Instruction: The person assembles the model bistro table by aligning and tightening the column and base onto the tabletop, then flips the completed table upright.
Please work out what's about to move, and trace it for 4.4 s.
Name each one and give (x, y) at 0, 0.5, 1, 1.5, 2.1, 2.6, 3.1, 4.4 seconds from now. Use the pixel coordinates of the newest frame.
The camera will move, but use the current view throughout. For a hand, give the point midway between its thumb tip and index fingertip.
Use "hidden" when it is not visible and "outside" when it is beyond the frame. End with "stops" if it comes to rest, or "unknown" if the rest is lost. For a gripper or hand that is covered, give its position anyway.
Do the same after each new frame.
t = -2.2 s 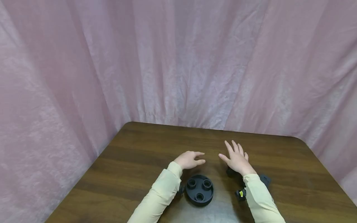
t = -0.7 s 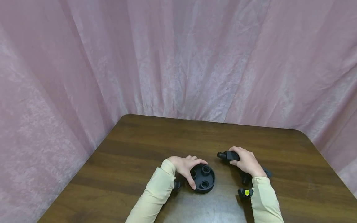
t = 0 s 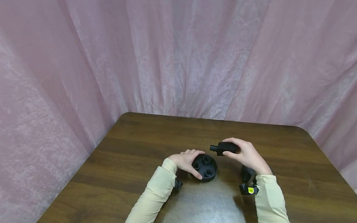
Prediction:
black threaded square leg: (226, 149) (222, 156) (215, 159) (213, 161) (210, 162) (212, 162) (212, 162) (212, 166)
right hand: (220, 147) (217, 151) (210, 154) (211, 150) (211, 153) (212, 155) (213, 155) (210, 161)

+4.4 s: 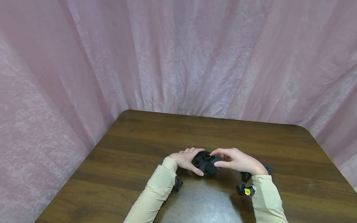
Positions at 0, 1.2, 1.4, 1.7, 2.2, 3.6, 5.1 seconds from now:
right hand: (211, 159) (209, 164) (207, 162) (206, 161) (205, 154) (216, 157) (209, 165)

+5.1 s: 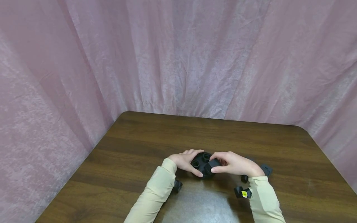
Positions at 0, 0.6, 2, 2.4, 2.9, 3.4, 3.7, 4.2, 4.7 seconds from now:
black threaded square leg: (245, 178) (245, 178) (230, 154) (221, 151) (216, 148) (210, 150) stops
right hand: (208, 165) (232, 158) (227, 154) (218, 150) (212, 146) (209, 147) stops

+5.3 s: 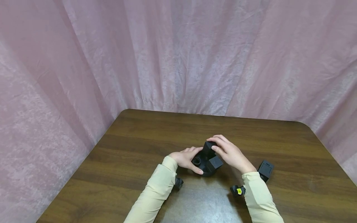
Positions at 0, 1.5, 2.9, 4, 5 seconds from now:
right hand: (207, 144) (210, 142) (206, 142) (210, 140) (217, 147)

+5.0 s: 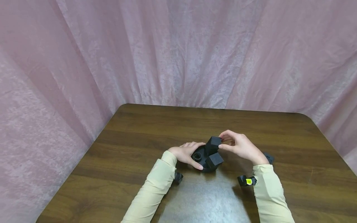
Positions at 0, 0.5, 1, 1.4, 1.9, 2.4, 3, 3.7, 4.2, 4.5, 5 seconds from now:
black threaded square leg: (268, 160) (268, 160) (268, 160) (268, 160) (268, 160) (268, 160) (268, 160) (268, 160) (268, 160) (268, 160) (262, 164)
right hand: (217, 142) (210, 141) (212, 143) (206, 141) (204, 140) (211, 136) (212, 137) (210, 137) (220, 137) (251, 150) (259, 164)

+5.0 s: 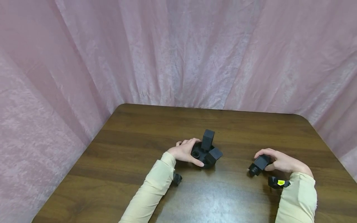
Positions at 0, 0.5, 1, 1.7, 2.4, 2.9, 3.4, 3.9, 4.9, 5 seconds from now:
round black top with three sockets: (204, 155) (203, 153) (210, 157) (219, 159) stops
black threaded square leg: (214, 156) (216, 152) (223, 151) (226, 144) stops
black threaded square leg: (208, 139) (205, 137) (205, 141) (209, 147) stops
black threaded square leg: (261, 164) (253, 160) (255, 155) (236, 154) (221, 157) (223, 157) (225, 155) (225, 157) stops
left hand: (200, 151) (198, 148) (197, 156) (206, 166) stops
right hand: (256, 164) (252, 160) (252, 155) (234, 152) (220, 153) (223, 150) (223, 148) (226, 146) (230, 153) (229, 153)

